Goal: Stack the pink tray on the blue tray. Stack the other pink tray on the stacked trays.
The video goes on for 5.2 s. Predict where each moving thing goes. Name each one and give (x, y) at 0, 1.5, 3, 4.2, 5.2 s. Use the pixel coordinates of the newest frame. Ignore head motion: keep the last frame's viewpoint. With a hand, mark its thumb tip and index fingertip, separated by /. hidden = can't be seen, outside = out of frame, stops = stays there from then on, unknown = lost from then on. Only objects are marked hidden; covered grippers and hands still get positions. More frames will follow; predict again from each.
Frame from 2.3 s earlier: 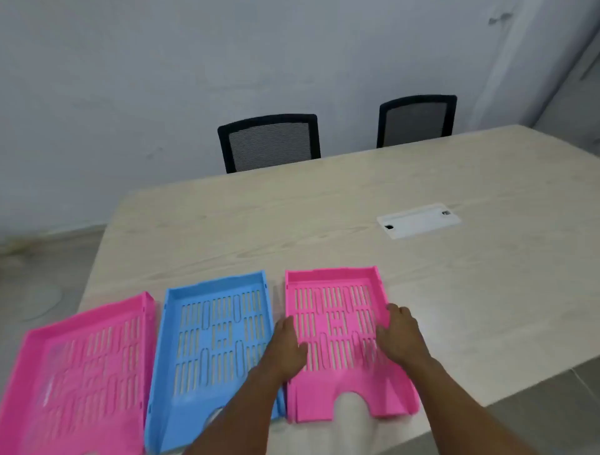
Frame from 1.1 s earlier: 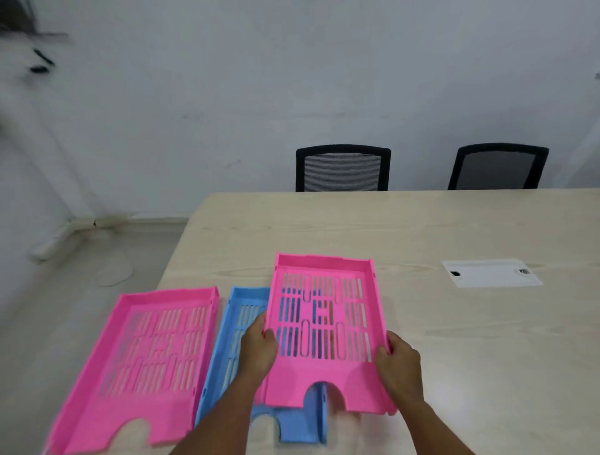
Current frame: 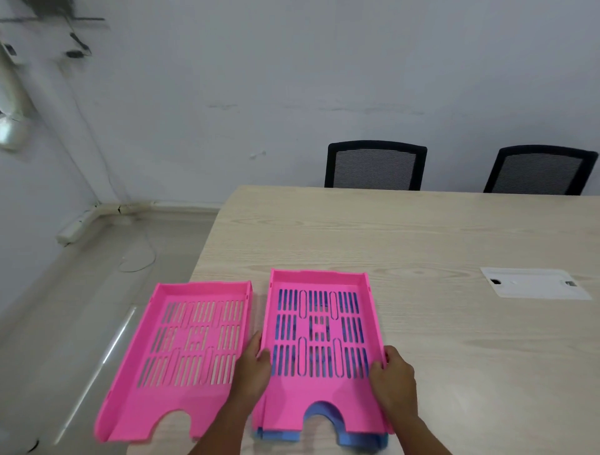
pink plastic letter tray: (320, 345) (366, 346) (339, 417) stops
blue plastic letter tray: (333, 418) (386, 417) (378, 412) stops
pink plastic letter tray: (189, 352) (189, 352) (189, 352) (202, 344) (350, 313)
left hand: (266, 350)/(261, 327) (309, 349)/(314, 334) (198, 356)/(197, 339) (124, 392)/(131, 376) (294, 337)/(294, 331)
right hand: (380, 366)/(374, 365) (428, 365)/(421, 368) (287, 332)/(289, 315) (254, 351)/(247, 330) (420, 337)/(417, 316)

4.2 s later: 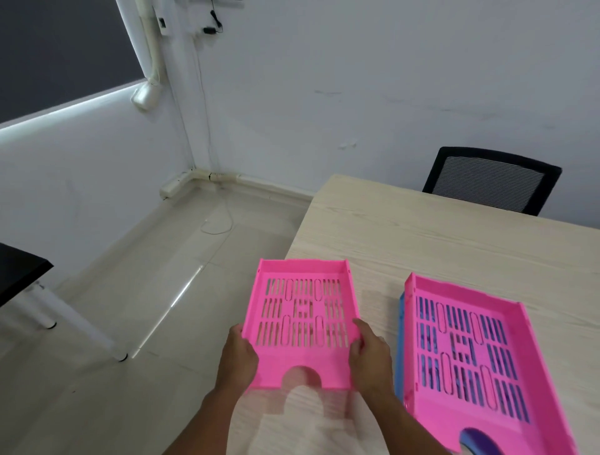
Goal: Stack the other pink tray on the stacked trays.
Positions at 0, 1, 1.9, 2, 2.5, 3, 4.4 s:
pink plastic letter tray: (469, 361) (469, 361) (469, 361) (469, 361) (469, 361) (469, 361) (422, 452)
blue plastic letter tray: (478, 439) (478, 439) (478, 439) (478, 439) (478, 439) (478, 439) outside
pink plastic letter tray: (303, 319) (473, 334) (482, 343) (485, 347) (487, 351) (485, 356) (468, 358)
left hand: (243, 342)/(247, 330) (416, 341)/(415, 335) (429, 348)/(438, 330) (431, 354)/(442, 334) (436, 356)/(448, 338) (440, 338)/(435, 338) (429, 351)/(428, 352)
right hand: (361, 342)/(354, 319) (566, 385)/(562, 360) (582, 386)/(569, 366) (584, 389)/(574, 370) (583, 397)/(571, 378) (580, 378)/(570, 385) (552, 366)/(514, 368)

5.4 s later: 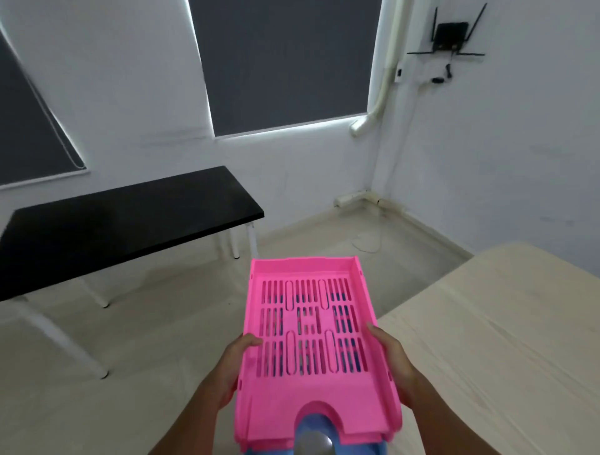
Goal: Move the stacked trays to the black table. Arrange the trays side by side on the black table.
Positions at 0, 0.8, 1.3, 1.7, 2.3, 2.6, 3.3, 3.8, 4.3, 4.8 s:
pink plastic letter tray: (274, 445) (192, 341) (165, 283) (138, 273) (146, 277) (130, 247) stops
blue plastic letter tray: (317, 424) (207, 288) (171, 229) (138, 217) stops
pink plastic letter tray: (310, 340) (195, 248) (158, 201) (131, 191) (133, 192) (131, 190) (165, 165) (206, 180) (209, 194) (210, 194)
left hand: (261, 342)/(275, 347) (149, 251)/(163, 253) (123, 199)/(132, 204) (96, 184)/(106, 189) (100, 182)/(107, 187) (99, 185)/(99, 181) (135, 162)/(135, 151) (179, 175)/(179, 171) (182, 190)/(181, 186) (185, 186)/(184, 182)
right hand: (366, 328)/(345, 341) (226, 220)/(218, 233) (184, 177)/(177, 188) (154, 172)/(150, 181) (153, 173)/(152, 182) (152, 174)/(150, 170) (186, 152)/(183, 145) (226, 165)/(222, 164) (229, 178)/(225, 179) (231, 180)/(228, 182)

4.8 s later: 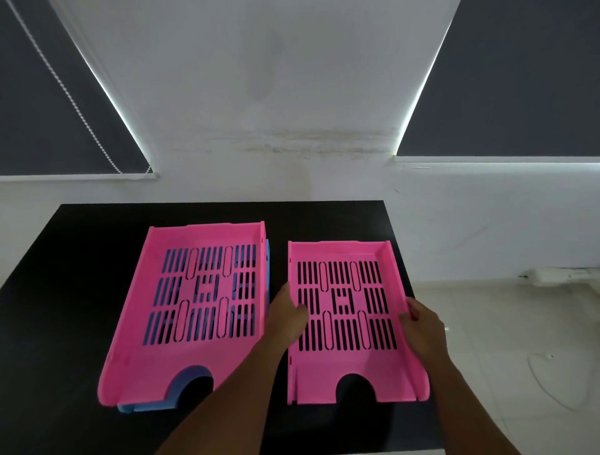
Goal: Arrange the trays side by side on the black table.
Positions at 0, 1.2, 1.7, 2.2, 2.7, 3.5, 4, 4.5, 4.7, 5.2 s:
pink plastic letter tray: (199, 305) (212, 286) (101, 308) (90, 330) (80, 327) (80, 327) (90, 322) (92, 321) (91, 322) (98, 312)
blue plastic letter tray: (183, 379) (183, 379) (183, 379) (183, 379) (183, 379) (183, 379) (197, 318) (198, 316) (198, 316) (203, 304)
pink plastic letter tray: (346, 315) (340, 311) (340, 311) (340, 311) (340, 311) (340, 311) (330, 311) (327, 310) (327, 309) (330, 301)
left hand: (302, 307)/(303, 284) (91, 302)/(104, 301) outside outside outside (131, 323)/(121, 298) (135, 326)/(131, 300) (136, 323)/(132, 298) (136, 322)/(132, 297) (141, 315)/(138, 286)
right hand: (407, 313)/(397, 312) (227, 289)/(233, 260) (102, 307)/(105, 286) (104, 330)/(110, 304) (138, 309)/(145, 295) (254, 321)/(292, 312) (256, 323)/(276, 307) (264, 324)/(263, 330) (264, 323)/(265, 330) (267, 314)/(271, 313)

